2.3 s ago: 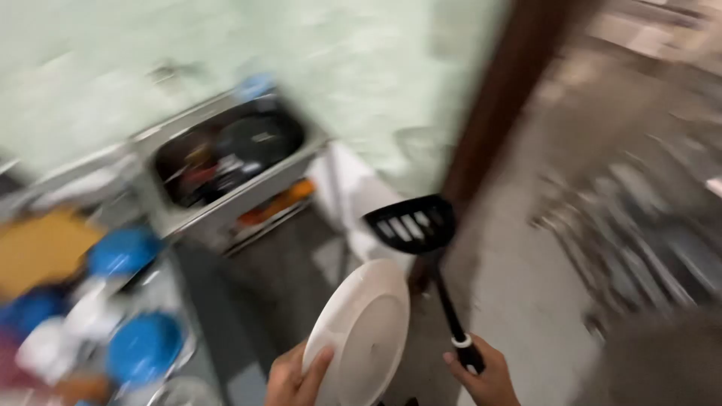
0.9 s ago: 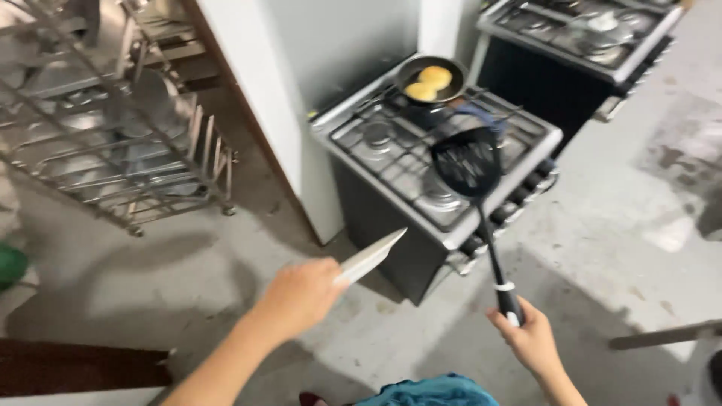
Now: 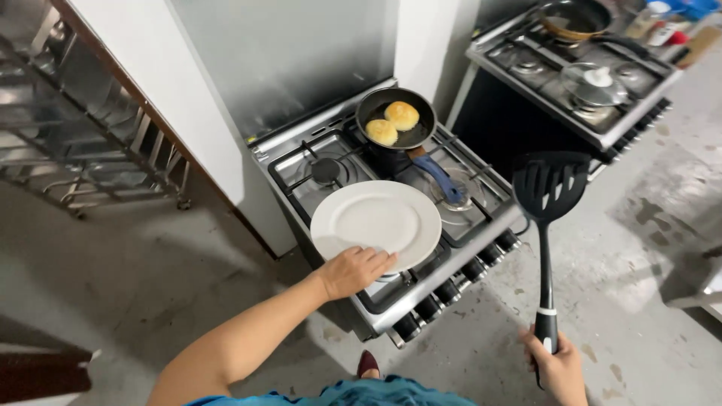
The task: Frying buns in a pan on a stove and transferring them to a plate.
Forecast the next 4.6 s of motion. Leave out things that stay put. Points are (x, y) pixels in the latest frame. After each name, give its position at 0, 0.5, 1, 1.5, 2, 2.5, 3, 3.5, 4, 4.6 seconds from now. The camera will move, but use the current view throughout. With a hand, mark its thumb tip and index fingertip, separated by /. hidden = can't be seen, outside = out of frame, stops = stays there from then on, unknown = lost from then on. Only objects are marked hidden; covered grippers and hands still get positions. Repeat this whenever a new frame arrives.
black slotted spatula: (545, 250) (520, 187) (498, 101) (486, 101) (460, 122) (457, 109) (451, 99) (435, 81) (441, 83) (450, 87)
golden fried bun: (402, 115) (402, 115) (402, 115) (402, 115) (402, 115) (393, 106) (387, 103) (380, 101) (387, 106) (406, 109)
left hand: (374, 269)/(395, 253) (394, 273)/(414, 255) (465, 258)/(442, 239) (448, 266)/(426, 253) (474, 210)/(461, 189) (461, 206)/(457, 191) stops
right hand: (525, 334)/(528, 336) (518, 258)/(524, 263) (541, 149)/(538, 138) (543, 123)/(527, 105) (512, 142)/(495, 128) (506, 139)/(495, 116) (497, 128)/(486, 106) (479, 108)/(469, 89) (481, 102)/(466, 84) (503, 102)/(482, 86)

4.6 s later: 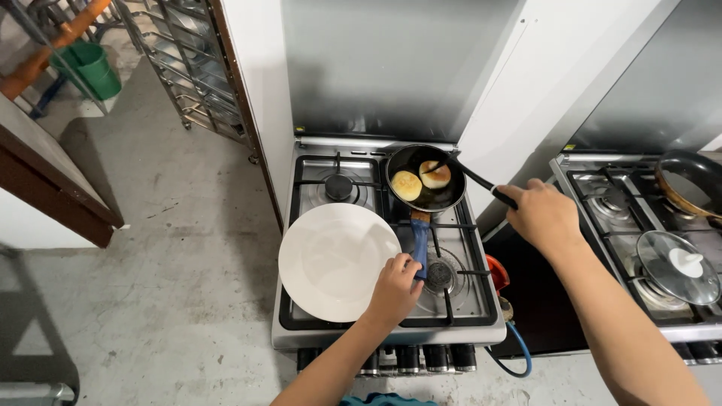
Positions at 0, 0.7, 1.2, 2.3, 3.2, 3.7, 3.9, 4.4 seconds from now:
black slotted spatula: (467, 171) (470, 176) (460, 209) (453, 196) (445, 190) (455, 183) (451, 195) (486, 193)
golden fried bun: (434, 174) (443, 184) stops
left hand: (421, 285)/(420, 268) (421, 286)/(420, 269) (423, 288)/(422, 269) (416, 288)/(413, 269) (419, 293)/(416, 274) (421, 298)/(417, 279) (415, 303)/(410, 285) (361, 335)/(352, 318)
right hand: (511, 213)/(499, 187) (522, 214)/(500, 188) (511, 260)/(496, 231) (491, 258)/(484, 229) (490, 239)/(473, 214) (484, 232)/(481, 207) (486, 242)/(479, 216) (527, 237)/(525, 211)

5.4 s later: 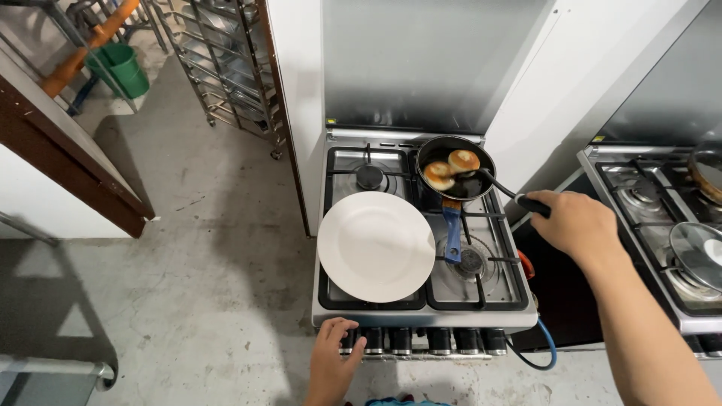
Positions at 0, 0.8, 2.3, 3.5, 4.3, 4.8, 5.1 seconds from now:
black slotted spatula: (496, 185) (480, 194) (513, 164) (541, 171) (507, 146) (530, 146) (534, 150)
golden fried bun: (464, 161) (461, 160) (475, 161) (492, 185) (477, 183) (481, 180) (475, 175)
left hand: (363, 340)/(355, 328) (363, 331)/(356, 319) (420, 312)/(412, 300) (469, 296)/(456, 283) (423, 300)/(414, 288) (417, 298)/(408, 285) (414, 298)/(406, 286)
right hand: (537, 218)/(530, 195) (512, 246)/(510, 221) (539, 201)/(545, 184) (585, 196)/(581, 179) (566, 141)/(557, 126) (610, 159)/(603, 135) (608, 167)/(606, 144)

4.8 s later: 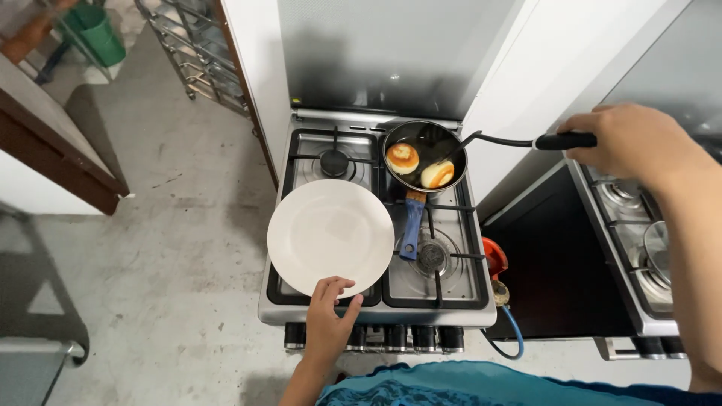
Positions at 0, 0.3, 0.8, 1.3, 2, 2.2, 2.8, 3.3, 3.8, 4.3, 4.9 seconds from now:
black slotted spatula: (492, 139) (495, 143) (483, 165) (479, 148) (445, 140) (446, 141) (477, 146) (503, 151) (519, 171) (494, 151) (491, 160)
golden fried bun: (437, 174) (431, 168) (431, 169) (430, 156) (432, 155) (432, 155) (446, 158) (454, 159) (455, 163) (454, 165) (449, 166)
right hand: (573, 157)/(569, 129) (570, 166)/(572, 140) (557, 183)/(548, 160) (549, 173)/(527, 154) (505, 166)/(481, 147) (488, 175)/(479, 153) (528, 179)/(516, 157) (563, 192)/(557, 167) (584, 209)/(577, 183) (548, 194)/(547, 170) (534, 198)/(537, 185)

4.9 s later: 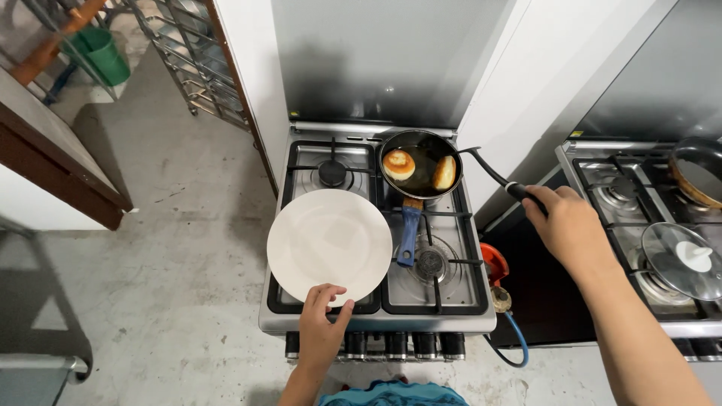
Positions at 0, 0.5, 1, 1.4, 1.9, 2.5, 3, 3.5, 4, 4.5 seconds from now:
black slotted spatula: (485, 166) (486, 180) (485, 184) (478, 176) (477, 166) (486, 186) (470, 169) (479, 161) (457, 172) (461, 167)
golden fried bun: (444, 173) (437, 181) (433, 183) (418, 179) stops
left hand: (352, 302)/(344, 292) (350, 302)/(342, 290) (348, 299)/(341, 290) (347, 299)/(339, 288) (347, 300)/(340, 290) (343, 298)/(336, 290) (348, 296)/(340, 286) (348, 296)/(341, 286) (320, 297)/(311, 288) (313, 294)/(304, 285)
right hand: (528, 202)/(530, 189) (540, 220)/(542, 205) (543, 224)/(544, 208) (528, 210)/(528, 197) (529, 202)/(533, 189) (550, 214)/(549, 198) (510, 186)/(515, 181) (524, 181)/(528, 173) (500, 212)/(505, 193) (505, 214)/(511, 195)

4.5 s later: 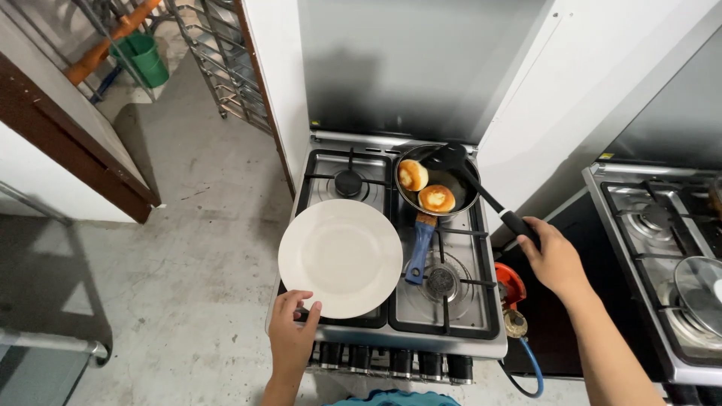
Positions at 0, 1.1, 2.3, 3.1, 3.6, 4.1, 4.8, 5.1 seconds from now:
black slotted spatula: (477, 186) (462, 192) (466, 187) (494, 187) (468, 187) (470, 186) (456, 184) (440, 185)
right hand: (521, 238)/(529, 219) (508, 241)/(514, 218) (506, 237)/(514, 217) (535, 237)/(540, 215) (504, 243)/(510, 220) (506, 239)/(511, 218) (486, 201)/(479, 200) (457, 198)/(451, 205)

